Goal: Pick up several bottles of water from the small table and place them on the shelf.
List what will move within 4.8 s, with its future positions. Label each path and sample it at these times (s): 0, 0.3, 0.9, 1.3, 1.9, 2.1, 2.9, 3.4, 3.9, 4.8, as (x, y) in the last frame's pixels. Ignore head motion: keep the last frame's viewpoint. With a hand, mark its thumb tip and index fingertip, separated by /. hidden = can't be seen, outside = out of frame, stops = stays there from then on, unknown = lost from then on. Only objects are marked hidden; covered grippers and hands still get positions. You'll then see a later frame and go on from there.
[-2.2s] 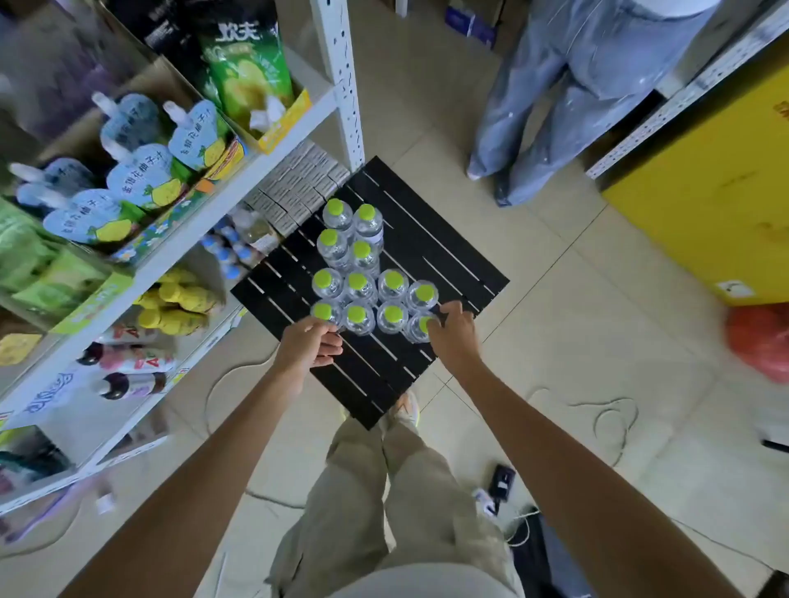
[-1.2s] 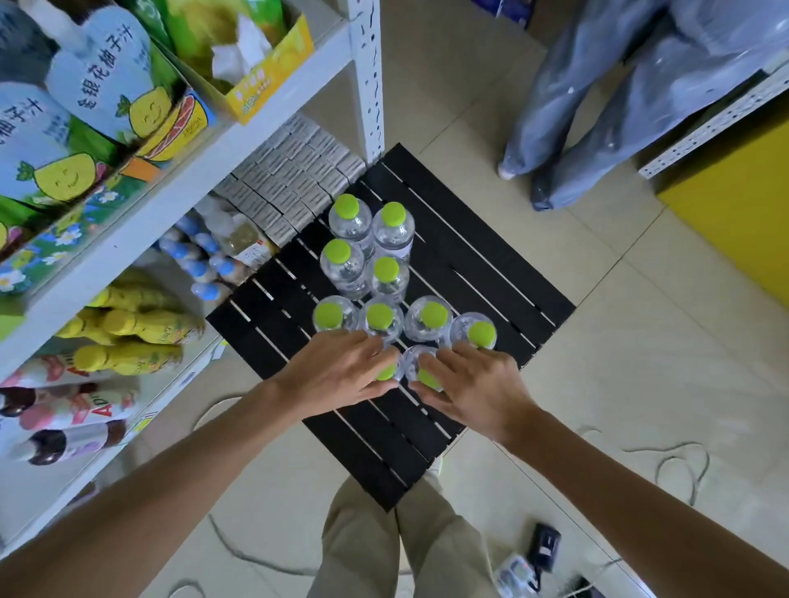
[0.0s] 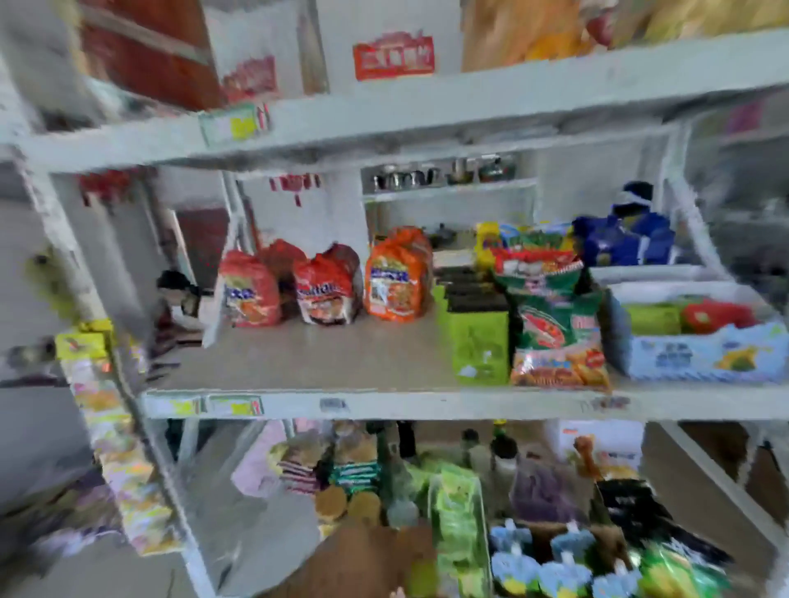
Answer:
clear water bottle with green cap: hidden (164, 413) (170, 314) (214, 284) (232, 292) (226, 287) (232, 297) (228, 296) (228, 299) (217, 294)
clear water bottle with green cap: (369, 554) (250, 392) (216, 298) (248, 274) (263, 291) (255, 286) (261, 293) (260, 291) (259, 292) (248, 290)
clear water bottle with green cap: (475, 591) (368, 412) (267, 303) (290, 277) (288, 284) (287, 284) (288, 284) (288, 285) stops
clear water bottle with green cap: hidden (437, 422) (315, 311) (325, 280) stops

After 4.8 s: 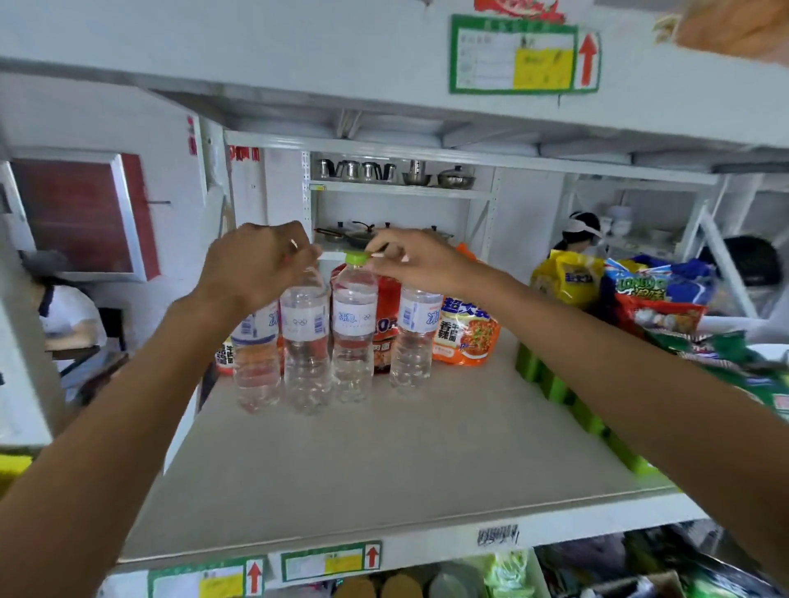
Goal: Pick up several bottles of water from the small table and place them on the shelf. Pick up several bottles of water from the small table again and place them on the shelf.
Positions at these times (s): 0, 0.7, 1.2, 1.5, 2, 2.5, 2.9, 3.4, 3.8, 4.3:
clear water bottle with green cap: (306, 335) (297, 271) stops
clear water bottle with green cap: hidden hidden outside outside outside outside outside outside outside (239, 411)
clear water bottle with green cap: hidden hidden outside outside outside outside outside outside (718, 595) (327, 374)
clear water bottle with green cap: hidden hidden outside outside outside outside outside outside outside (438, 377)
clear water bottle with green cap: hidden hidden outside outside hidden hidden hidden outside outside (545, 403)
left hand: (321, 244)/(307, 251) (348, 293)/(335, 255) outside outside outside outside outside outside (785, 413)/(775, 442) (340, 293)/(306, 294)
right hand: (369, 266)/(370, 259) (467, 312)/(474, 271) outside outside outside outside outside outside outside (421, 290)/(461, 277)

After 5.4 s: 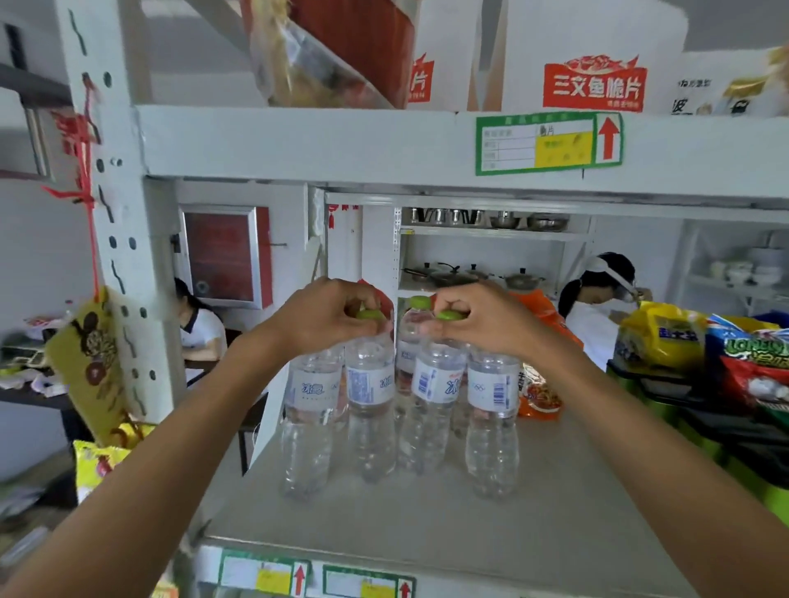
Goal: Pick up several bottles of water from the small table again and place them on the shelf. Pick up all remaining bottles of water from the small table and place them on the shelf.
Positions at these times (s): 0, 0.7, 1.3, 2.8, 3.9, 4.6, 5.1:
clear water bottle with green cap: (311, 413) (307, 415) (304, 395) (303, 375) hidden hidden hidden
clear water bottle with green cap: (493, 413) (500, 415) (493, 411) (505, 399) hidden hidden hidden
left hand: (390, 326)/(380, 326) (384, 333)/(381, 324) (350, 265)/(344, 303) (336, 398)/(294, 386) outside outside outside
right hand: (417, 326)/(443, 328) (439, 330)/(447, 333) (470, 262)/(471, 328) (473, 465)/(506, 427) outside outside outside

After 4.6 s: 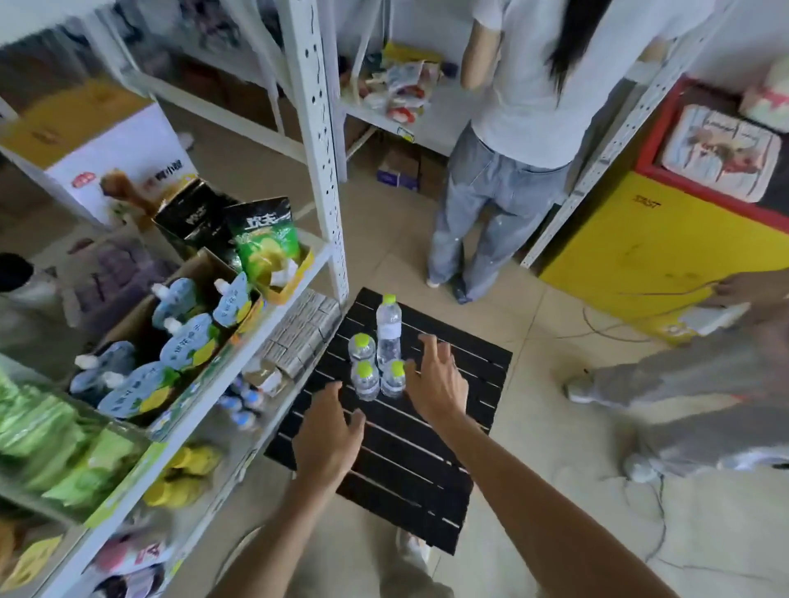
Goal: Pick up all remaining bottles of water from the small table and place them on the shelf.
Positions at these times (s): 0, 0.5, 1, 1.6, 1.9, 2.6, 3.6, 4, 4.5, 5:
clear water bottle with green cap: (365, 380) (365, 380) (365, 380) (365, 380) hidden hidden hidden (367, 391) (287, 475) hidden
clear water bottle with green cap: (361, 349) (361, 349) (361, 349) (361, 349) (364, 339) (363, 351) (366, 347) (362, 349) (297, 399) hidden
clear water bottle with green cap: (388, 328) (383, 314) (378, 319) (392, 337) (392, 333) (387, 324) (380, 340) (378, 345) (352, 394) hidden
clear water bottle with green cap: (393, 379) (393, 379) (393, 379) (393, 379) (393, 379) hidden (381, 374) (386, 380) (413, 420) hidden
left hand: (361, 405)/(339, 377) (376, 345)/(370, 331) (373, 342)/(366, 330) (372, 337)/(363, 320) (371, 338)/(363, 320) (375, 345)/(362, 336) (370, 343)/(358, 341) (368, 341)/(353, 345) (310, 402)/(271, 407) unknown
right hand: (410, 360)/(419, 339) (381, 321)/(390, 306) (367, 324)/(388, 315) (385, 354)/(392, 330) (386, 351)/(392, 327) (372, 331)/(393, 305) (386, 339)/(392, 336) (375, 342)/(394, 346) (352, 383)/(372, 369) unknown

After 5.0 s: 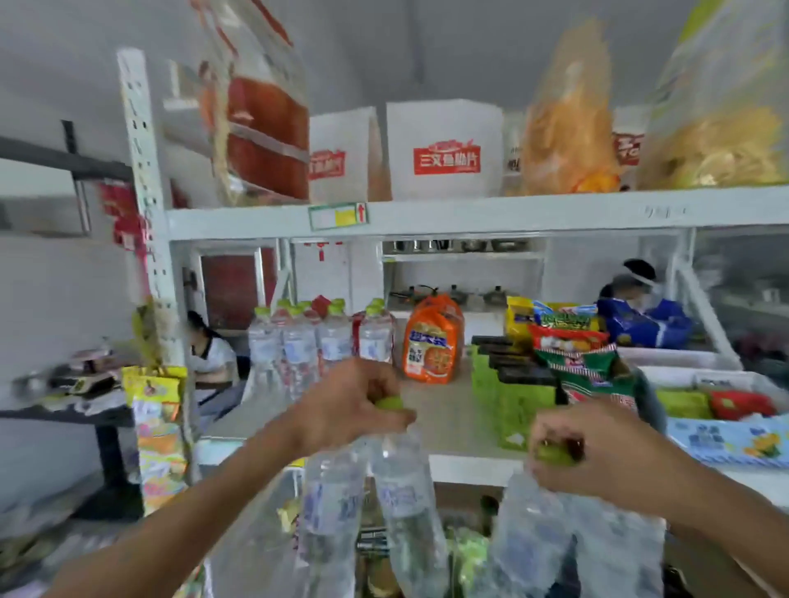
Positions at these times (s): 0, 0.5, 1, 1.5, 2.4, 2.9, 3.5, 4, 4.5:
clear water bottle with green cap: (330, 518) (222, 403) (232, 373) (243, 373) (244, 371) (250, 368) stops
clear water bottle with green cap: (407, 499) (282, 392) (279, 363) (284, 367) stops
clear water bottle with green cap: (528, 536) (356, 391) (322, 369) (323, 366) (329, 370) (323, 367) (326, 363) stops
clear water bottle with green cap: (616, 549) (403, 404) (357, 370) (354, 368) (361, 368) (354, 368) (356, 367) (354, 365) (362, 366)
left hand: (411, 418)/(385, 415) (288, 332)/(269, 331) (289, 321)/(275, 322) (297, 322)/(283, 326) (289, 299)/(287, 316) (283, 306)/(280, 325) (284, 317)/(288, 317) (285, 318)/(287, 317) (268, 297)/(273, 307)
right hand: (528, 476)/(546, 475) (352, 341)/(366, 339) (324, 326)/(328, 326) (313, 320)/(324, 324) (322, 312)/(342, 325) (310, 317)/(328, 320) (319, 317)/(319, 317) (310, 319)/(320, 320) (344, 294)/(343, 305)

